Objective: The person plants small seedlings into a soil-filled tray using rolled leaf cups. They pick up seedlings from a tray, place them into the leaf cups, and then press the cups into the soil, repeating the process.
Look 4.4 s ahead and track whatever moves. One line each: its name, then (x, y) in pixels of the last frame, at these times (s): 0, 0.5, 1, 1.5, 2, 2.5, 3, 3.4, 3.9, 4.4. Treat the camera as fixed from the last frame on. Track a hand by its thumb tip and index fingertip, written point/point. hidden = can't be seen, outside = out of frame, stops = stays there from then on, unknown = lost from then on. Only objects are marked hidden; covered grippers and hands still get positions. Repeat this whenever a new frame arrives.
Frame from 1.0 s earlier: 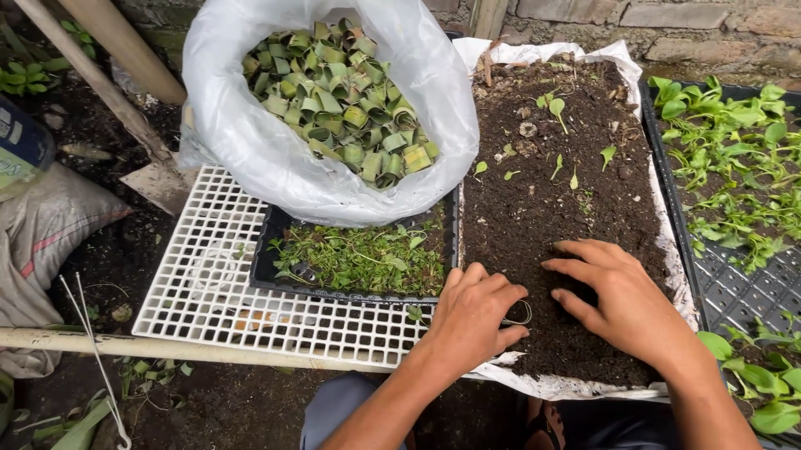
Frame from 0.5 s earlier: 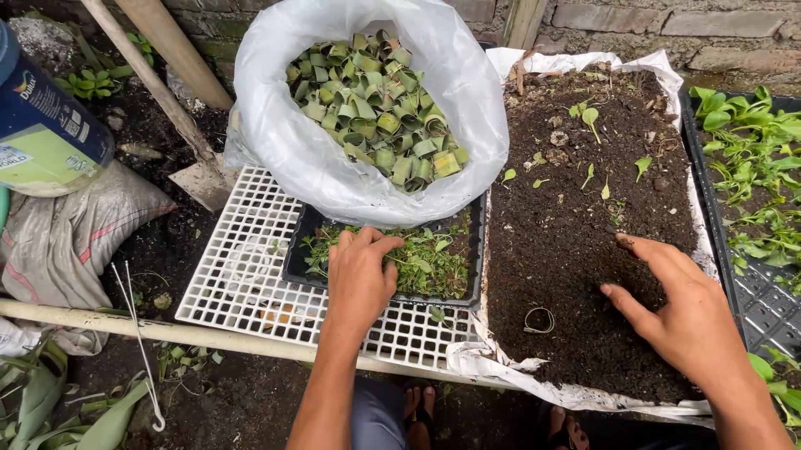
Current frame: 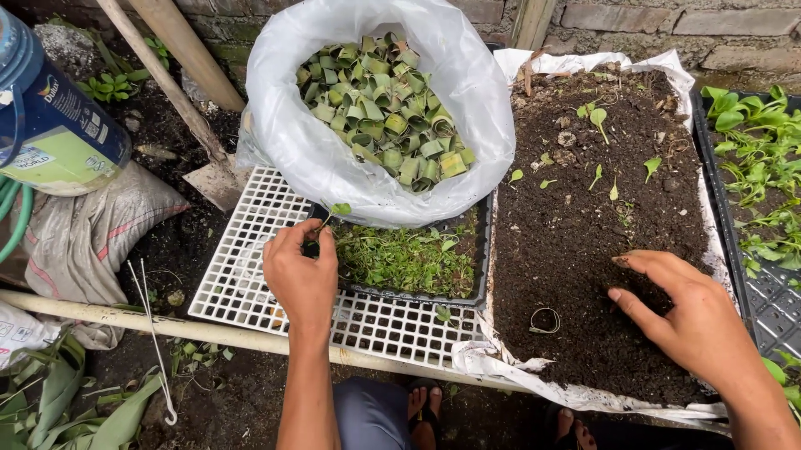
small green seedling bunch: (334, 214) (332, 222) (329, 230) (391, 241) (406, 238) (429, 219) (440, 219) (430, 207) (430, 228) (439, 232)
left hand: (324, 230)/(320, 222) (383, 272)/(362, 283) (323, 228)/(328, 226) (362, 224)/(370, 224) (384, 219)/(390, 219) (438, 236)/(425, 205) (421, 235)/(418, 212) (416, 237)/(412, 212) (427, 244)/(424, 217) (449, 267)/(455, 213)
right hand: (615, 298)/(622, 265) (611, 300)/(614, 266) (605, 300)/(607, 270) (493, 261)/(481, 244) (426, 240)/(425, 225) (448, 221)/(447, 213) (485, 195)/(486, 195) (483, 180)/(483, 179) (447, 242)/(438, 229) (460, 232)/(449, 231)

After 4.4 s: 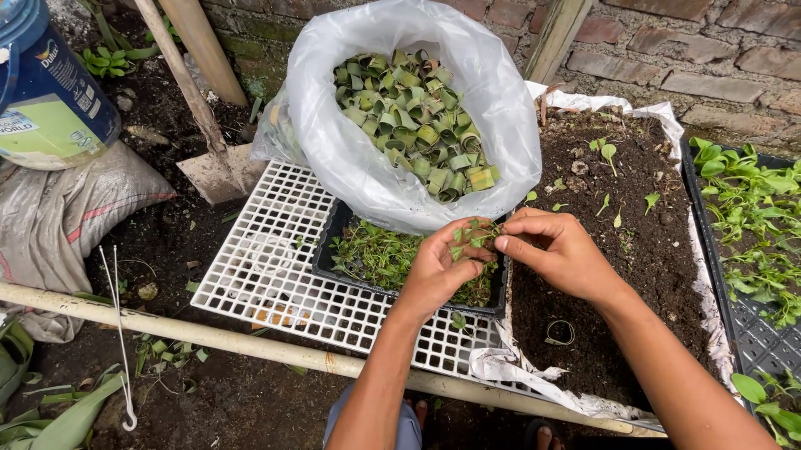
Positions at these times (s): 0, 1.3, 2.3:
small green seedling bunch: (473, 238) (524, 294) (555, 249)
left hand: (479, 272)/(487, 222) (456, 238)/(461, 231) (582, 306)/(576, 282)
right hand: (497, 239)/(486, 238) (519, 284)/(505, 284) (582, 265)/(586, 255)

